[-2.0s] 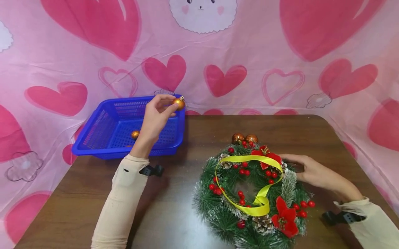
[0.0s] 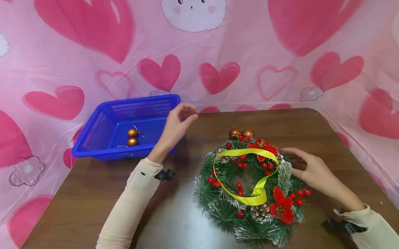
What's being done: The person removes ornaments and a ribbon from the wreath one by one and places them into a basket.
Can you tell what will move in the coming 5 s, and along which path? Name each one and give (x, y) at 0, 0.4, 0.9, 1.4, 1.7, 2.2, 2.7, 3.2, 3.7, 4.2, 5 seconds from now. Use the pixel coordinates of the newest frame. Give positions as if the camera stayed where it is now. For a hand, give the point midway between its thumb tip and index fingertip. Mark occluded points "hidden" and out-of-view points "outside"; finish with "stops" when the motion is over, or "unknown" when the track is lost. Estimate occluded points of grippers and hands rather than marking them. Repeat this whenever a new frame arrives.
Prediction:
shiny copper ball ornament: (235, 135) (235, 135) (235, 135) (222, 138) (222, 137) (221, 138) (221, 139) (218, 132) (216, 129) stops
left hand: (197, 112) (216, 125) (221, 131) (221, 132) (223, 135) (222, 137) (223, 140) (220, 132) (219, 129) (217, 126) (218, 124)
right hand: (287, 161) (286, 166) (283, 164) (274, 160) (283, 156) (289, 170) (282, 169) (283, 166) stops

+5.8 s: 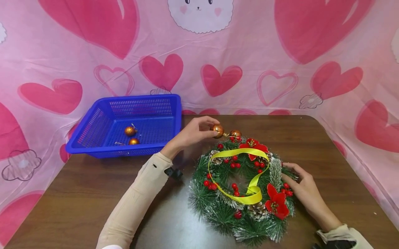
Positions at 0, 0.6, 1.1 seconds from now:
shiny copper ball ornament: (217, 131) (210, 121) (198, 112)
left hand: (219, 129) (210, 119) (199, 110)

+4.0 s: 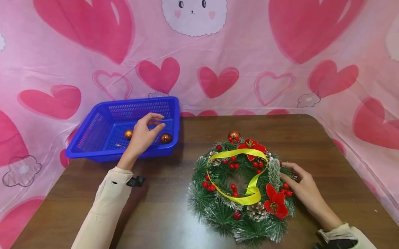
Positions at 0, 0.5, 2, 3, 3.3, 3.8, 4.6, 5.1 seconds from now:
shiny copper ball ornament: (234, 136) (234, 136) (234, 136) (236, 139) (236, 136) (236, 136) (221, 138) (220, 131)
left hand: (163, 121) (182, 124) (230, 130) (234, 137) (232, 136) (236, 141) (227, 140) (229, 133)

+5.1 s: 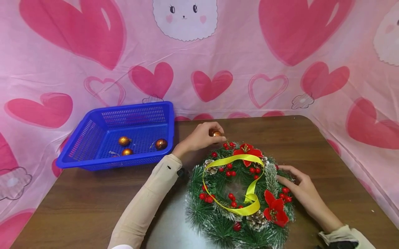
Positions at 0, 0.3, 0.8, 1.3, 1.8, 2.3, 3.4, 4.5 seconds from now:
shiny copper ball ornament: (216, 135) (215, 135) (218, 135) (217, 139) (222, 132) (222, 127) (198, 127) (176, 132)
left hand: (225, 137) (224, 137) (224, 138) (224, 142) (228, 135) (228, 127) (201, 126) (178, 130)

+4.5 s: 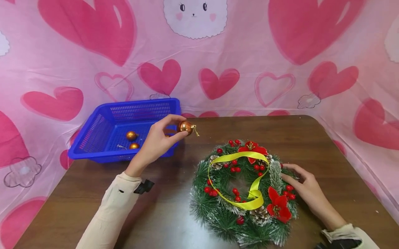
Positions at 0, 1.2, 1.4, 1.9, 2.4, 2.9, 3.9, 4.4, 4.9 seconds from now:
shiny copper ball ornament: (185, 128) (157, 122) (158, 122) (161, 144) stops
left hand: (186, 127) (158, 119) (158, 120) (159, 120) (165, 118) (198, 139) (217, 173) (217, 181) (215, 176)
right hand: (283, 171) (282, 172) (283, 171) (282, 172) (283, 171) (284, 163) (255, 160) (255, 169) (262, 163)

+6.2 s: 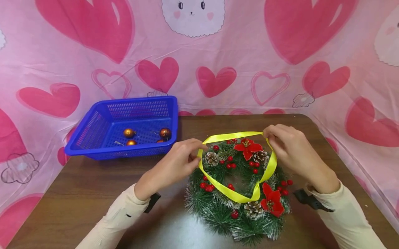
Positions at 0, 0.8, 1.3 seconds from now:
yellow ribbon loop: (238, 166) (224, 159) (207, 143)
left hand: (203, 155) (190, 141) (166, 121)
right hand: (268, 138) (254, 139) (240, 129)

